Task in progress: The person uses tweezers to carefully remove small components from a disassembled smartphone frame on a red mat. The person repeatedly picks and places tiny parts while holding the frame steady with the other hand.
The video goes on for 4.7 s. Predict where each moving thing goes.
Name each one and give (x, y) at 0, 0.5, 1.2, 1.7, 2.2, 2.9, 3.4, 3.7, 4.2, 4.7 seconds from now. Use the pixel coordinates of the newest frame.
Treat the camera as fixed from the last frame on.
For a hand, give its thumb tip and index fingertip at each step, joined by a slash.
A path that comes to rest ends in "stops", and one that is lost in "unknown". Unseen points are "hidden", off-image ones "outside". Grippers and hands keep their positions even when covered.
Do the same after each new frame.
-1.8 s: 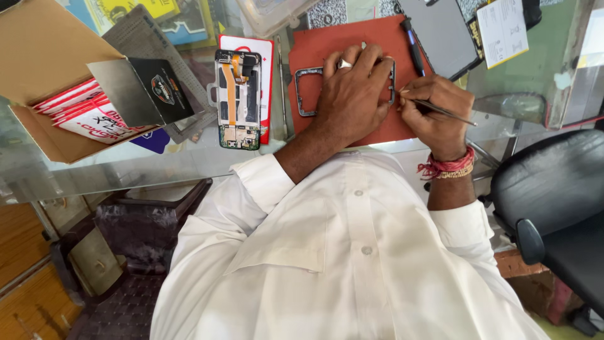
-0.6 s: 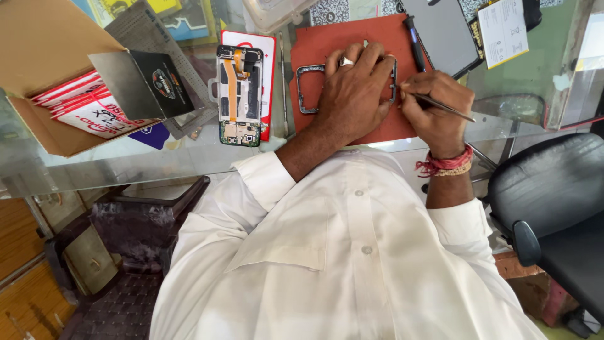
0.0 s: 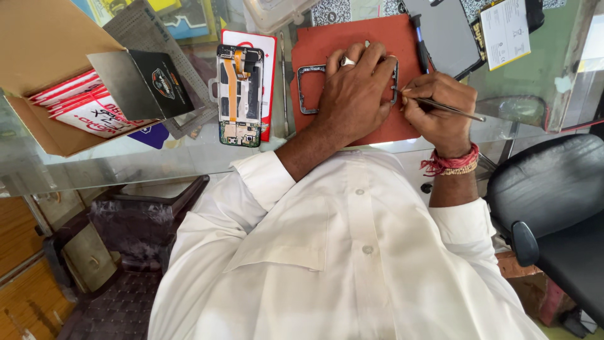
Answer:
metal tweezers: (444, 107) (442, 106) (442, 106) (441, 103) (443, 99) (431, 104) (439, 109) stops

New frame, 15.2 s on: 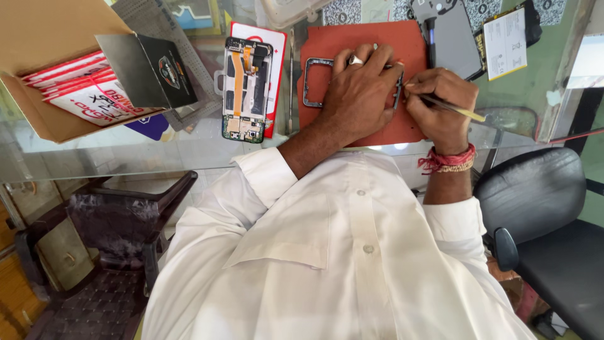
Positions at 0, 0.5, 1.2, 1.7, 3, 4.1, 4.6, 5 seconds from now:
metal tweezers: (445, 106) (443, 101) (457, 108) (487, 120) (440, 111) (439, 104) stops
left hand: (388, 103)/(397, 71) (387, 103)/(397, 71) (401, 96)/(406, 86) (392, 57)/(393, 59) (391, 113)/(407, 39) (387, 112)/(403, 42) stops
right hand: (411, 89)/(414, 88) (410, 85)/(414, 81) (418, 94)/(431, 92) (456, 102)/(467, 104) (418, 88)/(424, 87) (411, 88)/(415, 85) stops

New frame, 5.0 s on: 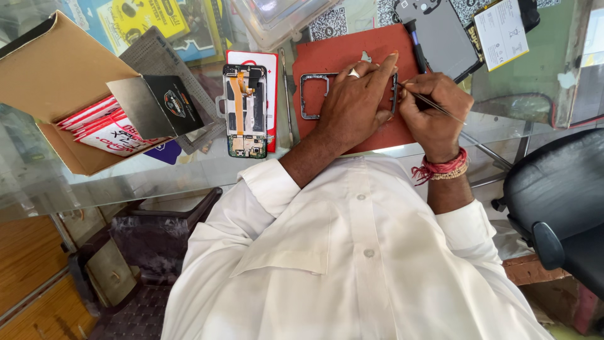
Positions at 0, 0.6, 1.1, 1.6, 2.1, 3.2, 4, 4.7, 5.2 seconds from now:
right hand: (406, 90)/(409, 87) (407, 90)/(410, 87) (405, 91)/(411, 89) (404, 86)/(408, 82) (403, 89)/(407, 86) (403, 86)/(407, 84) (405, 82)/(407, 80) (403, 81)/(405, 75) (406, 84)/(408, 81)

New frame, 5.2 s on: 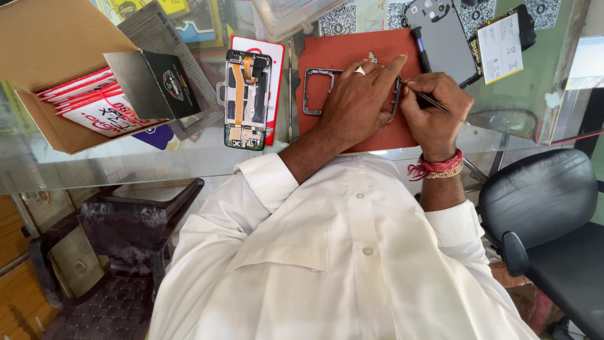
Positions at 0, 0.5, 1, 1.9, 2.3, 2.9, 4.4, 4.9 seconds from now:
metal tweezers: (437, 105) (438, 104) (433, 100) (456, 116) (476, 129) (401, 119) (435, 139) (433, 139)
dark hollow smartphone frame: (351, 94) (350, 94) (351, 95) (354, 89) (353, 84) (356, 83) (373, 64) (372, 64)
left hand: (387, 117)/(399, 53) (388, 117)/(398, 55) (389, 117)/(399, 56) (396, 109)/(400, 102) (393, 89)/(395, 86) (375, 36)/(365, 37) (385, 117)/(398, 76) (387, 117)/(398, 75)
right hand: (409, 87)/(412, 84) (407, 87)/(410, 85) (408, 84)/(410, 79) (416, 105)/(421, 107) (445, 109)/(448, 107) (362, 136)/(399, 103) (411, 120)/(413, 115) (410, 119)/(414, 115)

